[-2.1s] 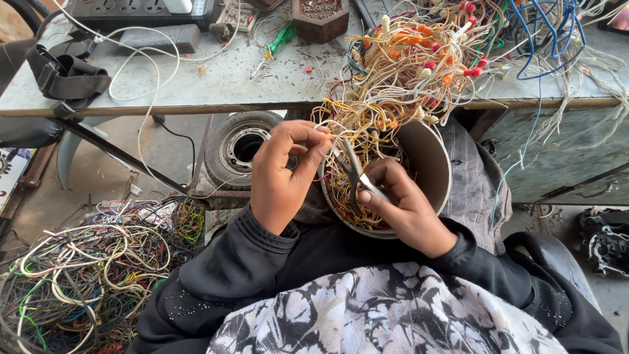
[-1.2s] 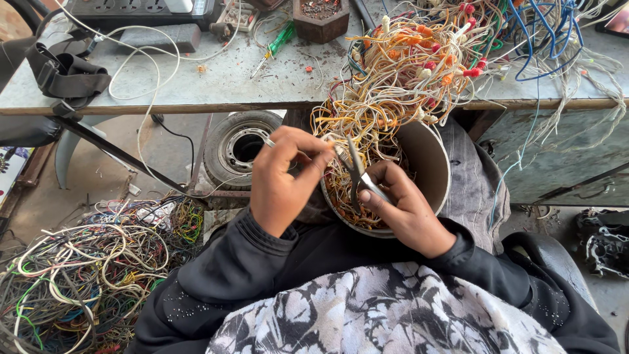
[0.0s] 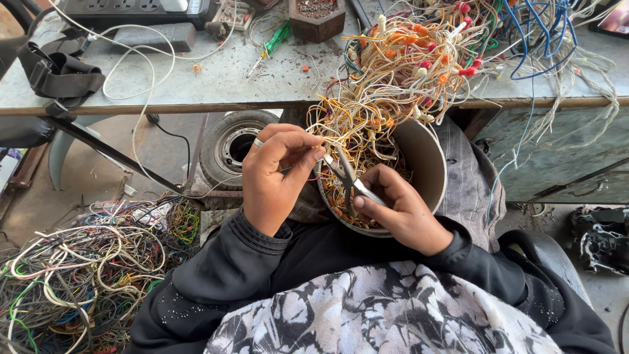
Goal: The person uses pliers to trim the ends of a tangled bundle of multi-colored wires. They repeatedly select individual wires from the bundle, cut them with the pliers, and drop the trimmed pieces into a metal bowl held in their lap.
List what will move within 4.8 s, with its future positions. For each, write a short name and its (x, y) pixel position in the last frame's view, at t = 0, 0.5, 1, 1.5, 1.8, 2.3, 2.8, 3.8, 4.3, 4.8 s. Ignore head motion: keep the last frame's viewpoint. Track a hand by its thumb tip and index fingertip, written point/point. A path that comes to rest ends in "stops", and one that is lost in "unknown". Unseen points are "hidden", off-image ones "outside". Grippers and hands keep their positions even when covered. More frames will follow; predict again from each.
metal needle-nose pliers: (351, 180) (361, 172) (364, 173) (362, 172) (361, 172) (364, 174) (371, 176) (398, 152) (414, 148) (413, 148)
left hand: (320, 150)/(315, 142) (349, 171)/(341, 164) (355, 179)/(345, 171) (354, 178)/(345, 170) (353, 180)/(346, 171) (355, 179)/(348, 172) (361, 189)/(354, 179) (340, 166)/(346, 157) (317, 143)/(318, 134) (338, 150)/(334, 135)
right hand: (359, 202)/(359, 191) (366, 195)/(363, 178) (368, 186)/(366, 180) (362, 191)/(360, 179) (362, 190)/(359, 179) (359, 195)/(366, 173) (356, 208)/(356, 184) (397, 165)/(397, 165) (417, 160)/(407, 160) (413, 161)/(406, 163)

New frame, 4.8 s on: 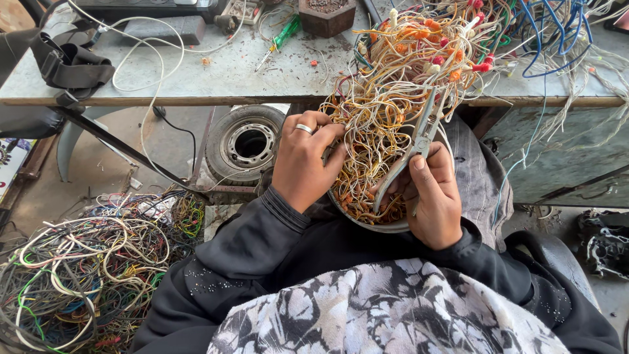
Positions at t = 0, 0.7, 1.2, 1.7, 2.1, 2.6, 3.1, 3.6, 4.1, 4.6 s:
metal needle-nose pliers: (421, 145) (415, 144) (413, 145) (412, 147) (407, 150) (400, 153) (369, 172) (371, 182) (361, 185) (362, 181)
tangled bundle of orange, yellow and white wires: (398, 86) (399, 83) (399, 83) (404, 80) (411, 79) stops
left hand: (344, 145)/(341, 130) (347, 143)/(344, 131) (345, 143)/(342, 132) (343, 134)/(343, 127) (348, 144)/(348, 117) (365, 140)/(358, 128) (343, 126)/(340, 115) (337, 130)/(340, 118) (345, 140)/(340, 127) (353, 165)/(351, 152)
right hand: (421, 158)/(413, 159) (416, 157)/(408, 158) (414, 158)/(407, 159) (412, 160)/(406, 161) (408, 163)/(403, 164) (401, 163)/(396, 163) (371, 184)/(372, 181) (375, 196)/(374, 188) (368, 200)/(368, 194) (368, 196)/(369, 190)

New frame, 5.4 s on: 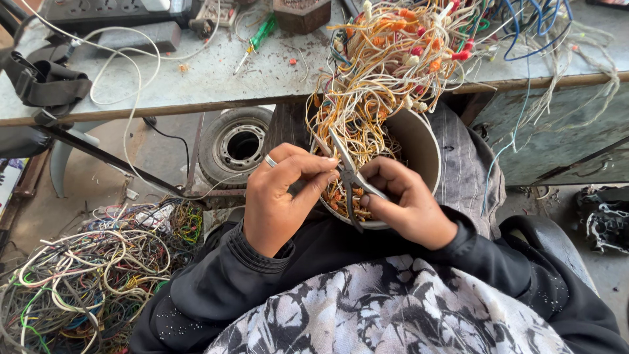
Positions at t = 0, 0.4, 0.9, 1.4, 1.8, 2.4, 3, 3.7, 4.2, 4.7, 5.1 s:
metal needle-nose pliers: (350, 176) (353, 174) (356, 170) (362, 173) (373, 174) (405, 153) (450, 148) (401, 157) (369, 167) (367, 165) (361, 166)
tangled bundle of orange, yellow and white wires: (383, 78) (385, 80) (372, 83) (363, 85) (356, 85) (360, 87) (378, 74) (374, 82) (375, 77) (380, 74) (371, 80)
left hand: (334, 173)/(330, 160) (339, 177)/(335, 166) (339, 181)/(336, 168) (335, 181)/(335, 168) (341, 191)/(341, 178) (337, 182)/(335, 169) (366, 133)/(370, 116) (361, 120)/(359, 109) (348, 111)/(342, 104) (354, 154)/(347, 144) (343, 167)/(335, 160)
right hand: (363, 201)/(357, 182) (359, 194)/(356, 178) (366, 185)/(354, 172) (359, 192)/(359, 166) (355, 206)/(357, 182) (396, 164)/(383, 156) (446, 157)/(417, 146) (393, 166)/(371, 155) (366, 176)/(348, 160) (363, 176)/(352, 168) (356, 183)/(351, 180)

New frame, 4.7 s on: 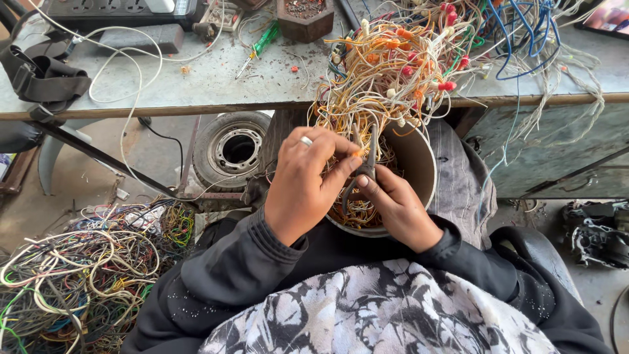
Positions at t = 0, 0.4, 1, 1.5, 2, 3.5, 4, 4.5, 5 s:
metal needle-nose pliers: (367, 170) (360, 171) (360, 171) (371, 172) (363, 172) (393, 166) (428, 160) stops
tangled bundle of orange, yellow and white wires: (384, 84) (375, 89) (369, 92) (369, 92) (366, 92) (370, 91) (374, 88) (390, 82) (386, 83)
left hand: (357, 158)/(351, 148) (346, 171)/(338, 164) (343, 175)/(337, 163) (352, 180)/(346, 168) (342, 165)/(334, 154) (342, 175)/(342, 163) (344, 157)/(353, 134) (387, 136)/(385, 124) (362, 137)/(361, 117)
right hand: (363, 180)/(352, 173) (355, 187)/(350, 185) (358, 185)/(350, 172) (350, 198)/(349, 177) (355, 199)/(347, 184) (375, 174)/(363, 169) (409, 166)/(394, 163) stops

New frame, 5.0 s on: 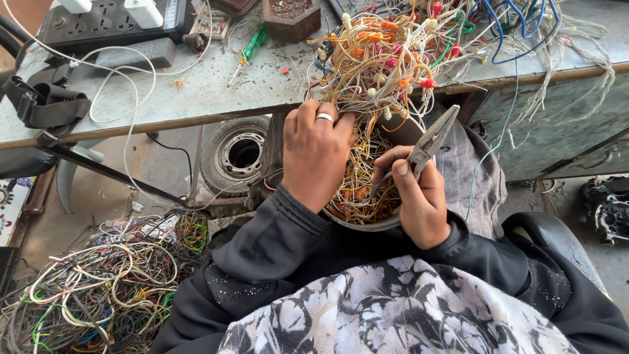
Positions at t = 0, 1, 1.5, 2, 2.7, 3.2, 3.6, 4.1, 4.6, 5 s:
metal needle-nose pliers: (419, 156) (417, 156) (408, 157) (385, 163) (351, 176) (348, 177) (350, 178) (351, 173) (358, 173) (356, 173)
left hand: (352, 136)/(349, 116) (351, 141)/(360, 131) (360, 137)/(358, 128) (353, 139)/(342, 129) (335, 133)/(330, 119) (326, 150)/(315, 142) (339, 175)/(330, 166) (340, 180)/(334, 173) (348, 185)/(341, 173) (343, 180)/(336, 167)
right hand: (401, 163)/(386, 161) (399, 164)/(384, 160) (391, 166)/(376, 164) (367, 175)/(352, 161) (344, 192)/(336, 173) (343, 194)/(341, 187) (342, 196)/(338, 181) (344, 193)/(343, 193) (343, 199)/(343, 187) (340, 197)/(345, 173)

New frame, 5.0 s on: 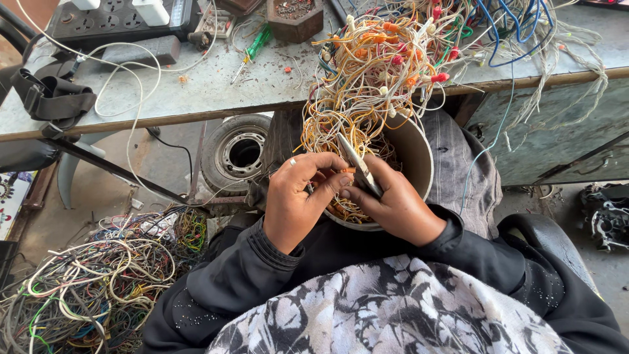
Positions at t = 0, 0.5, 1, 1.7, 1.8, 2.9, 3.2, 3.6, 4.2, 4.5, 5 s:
metal needle-nose pliers: (361, 170) (357, 171) (355, 170) (368, 156) (373, 155) (365, 169) (366, 168) (377, 155) (379, 150) stops
tangled bundle of orange, yellow and white wires: (369, 80) (369, 81) (370, 82) (365, 82) (367, 82) (404, 68) (403, 72) (409, 71) (396, 78) stops
left hand: (348, 176)/(341, 163) (345, 174)/(335, 163) (343, 180)/(342, 170) (346, 177)/(342, 164) (347, 178)/(349, 156) (387, 77)/(394, 65) (397, 99)/(405, 84) (371, 87)/(376, 78) (365, 121)/(374, 102) (372, 122)/(374, 106) (367, 120)/(375, 108)
right hand: (344, 194)/(350, 171) (343, 194)/(361, 166) (345, 195)/(355, 174) (359, 169)/(369, 159) (365, 168)/(372, 158) (374, 179)/(363, 173) (377, 178)/(362, 169) (386, 163)/(369, 158) (386, 157)/(372, 150) stops

